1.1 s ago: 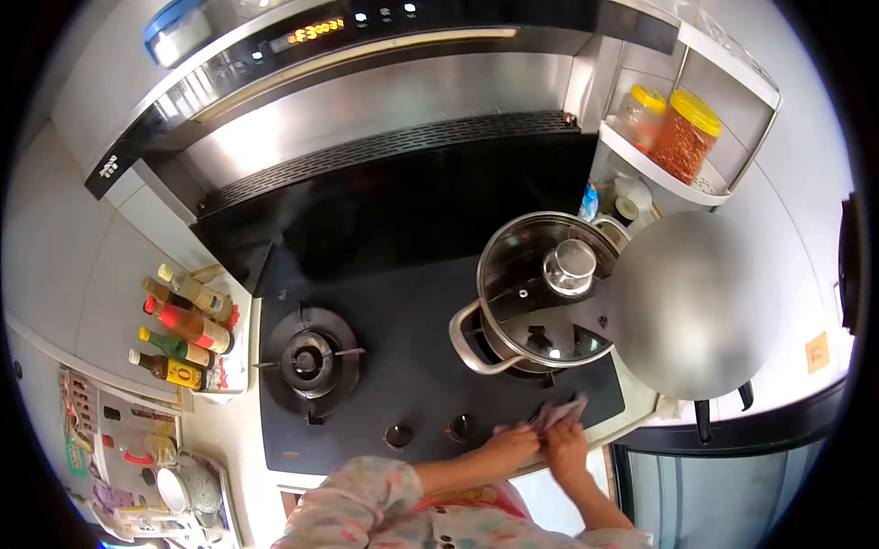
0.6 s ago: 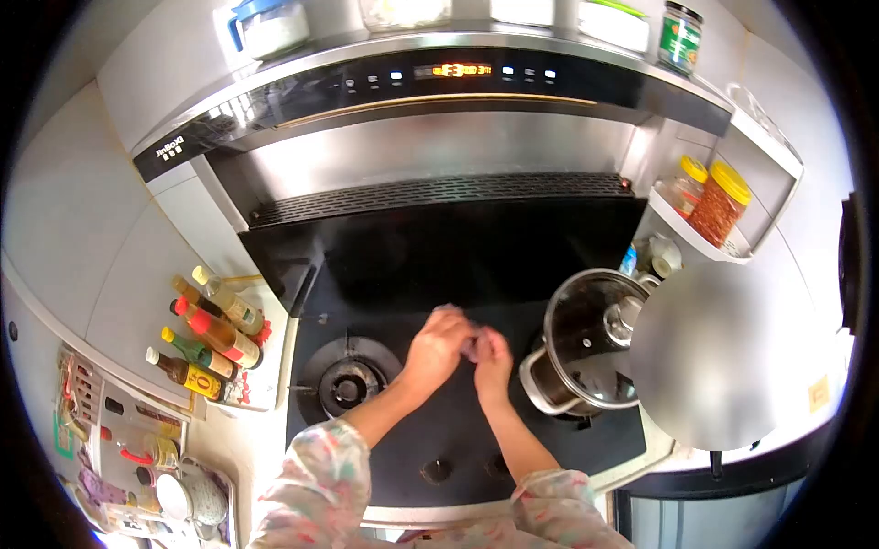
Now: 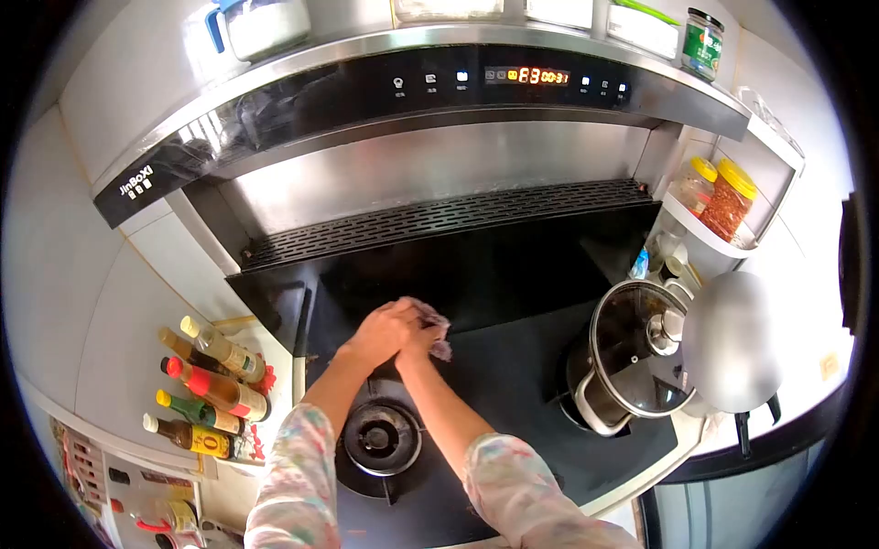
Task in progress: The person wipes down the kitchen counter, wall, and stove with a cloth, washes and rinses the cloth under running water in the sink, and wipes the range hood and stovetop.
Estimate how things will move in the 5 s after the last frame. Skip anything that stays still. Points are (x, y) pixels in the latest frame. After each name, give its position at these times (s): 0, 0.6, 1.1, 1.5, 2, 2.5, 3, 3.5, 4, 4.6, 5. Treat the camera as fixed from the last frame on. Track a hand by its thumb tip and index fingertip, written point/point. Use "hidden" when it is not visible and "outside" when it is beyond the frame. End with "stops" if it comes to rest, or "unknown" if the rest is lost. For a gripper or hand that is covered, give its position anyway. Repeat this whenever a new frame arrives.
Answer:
pinkish-purple cleaning cloth: (431, 328) (307, 323) (408, 246) (299, 322) (340, 289) (340, 290) (348, 286) (324, 292) (297, 304) (274, 304) (294, 258)
left hand: (414, 331)/(421, 326) (301, 337)/(305, 327) (392, 287)/(400, 271) (275, 337)/(278, 332) (255, 289)/(247, 293) (255, 286)/(253, 307) (254, 294)/(259, 307) (252, 301)/(259, 309) (261, 308)/(268, 308) (251, 305)/(254, 306) (262, 302)/(247, 305)
right hand: (442, 316)/(419, 301) (315, 323)/(311, 317) (413, 253)/(428, 239) (312, 325)/(314, 306) (339, 272)/(334, 262) (356, 264)/(350, 252) (361, 266)/(354, 253) (336, 278)/(326, 250) (306, 288)/(290, 264) (279, 276)/(266, 263) (318, 246)/(323, 236)

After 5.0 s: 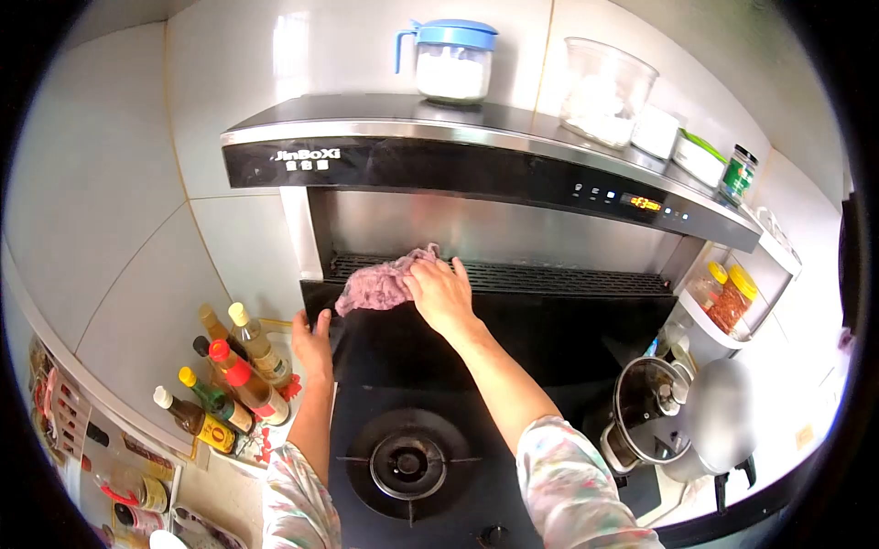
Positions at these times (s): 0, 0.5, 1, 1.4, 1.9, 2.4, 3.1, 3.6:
pinkish-purple cleaning cloth: (385, 283) (577, 278) (453, 307) (512, 137) (657, 165) (745, 201) (542, 509) outside
left hand: (325, 313)/(305, 312) (314, 335)/(297, 330) (439, 305)/(455, 295) (519, 165)/(495, 127) (658, 183)/(657, 163) (751, 228)/(753, 224) (541, 514)/(534, 505) outside
right hand: (412, 279)/(417, 271) (598, 272)/(597, 276) (468, 331)/(470, 320) (679, 277)/(686, 268) (687, 273)/(692, 276) (753, 334)/(755, 329) (705, 487)/(704, 485) outside

